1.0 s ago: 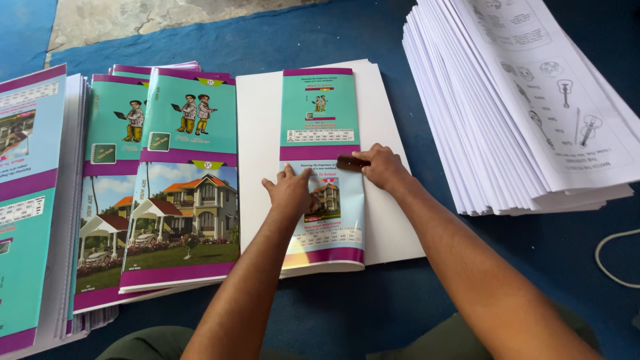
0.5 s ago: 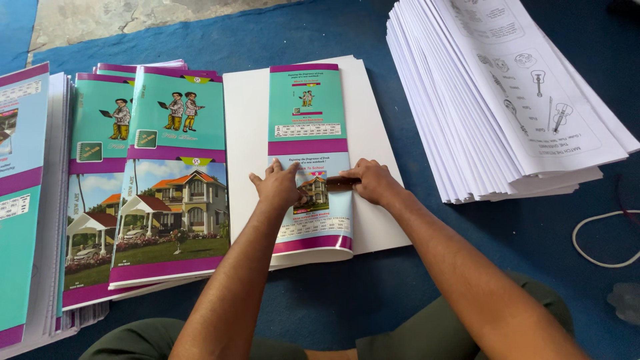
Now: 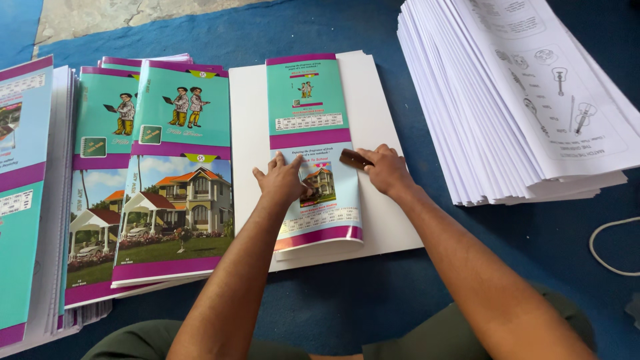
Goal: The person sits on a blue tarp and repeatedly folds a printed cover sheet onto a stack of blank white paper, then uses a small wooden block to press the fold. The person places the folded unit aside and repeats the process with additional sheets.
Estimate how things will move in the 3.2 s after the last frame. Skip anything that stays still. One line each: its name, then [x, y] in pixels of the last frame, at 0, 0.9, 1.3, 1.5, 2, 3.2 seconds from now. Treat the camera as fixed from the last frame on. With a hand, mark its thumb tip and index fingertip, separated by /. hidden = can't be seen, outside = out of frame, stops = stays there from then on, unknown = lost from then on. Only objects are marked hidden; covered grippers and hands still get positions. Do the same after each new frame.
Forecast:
folded teal and purple booklet: [312, 152] [311, 148] [313, 148] [313, 147] [312, 147] [291, 145]
small dark wooden block: [356, 160] [356, 192] [359, 217] [361, 225] [363, 229] [428, 169]
left hand: [310, 195]/[301, 155] [311, 191]/[300, 150] [310, 190]/[300, 149] [310, 190]/[299, 150] [307, 183]/[297, 173] [334, 180]/[322, 156]
right hand: [366, 168]/[358, 150] [368, 191]/[352, 182] [379, 212]/[355, 206] [383, 217]/[357, 213] [380, 221]/[362, 219] [388, 188]/[405, 171]

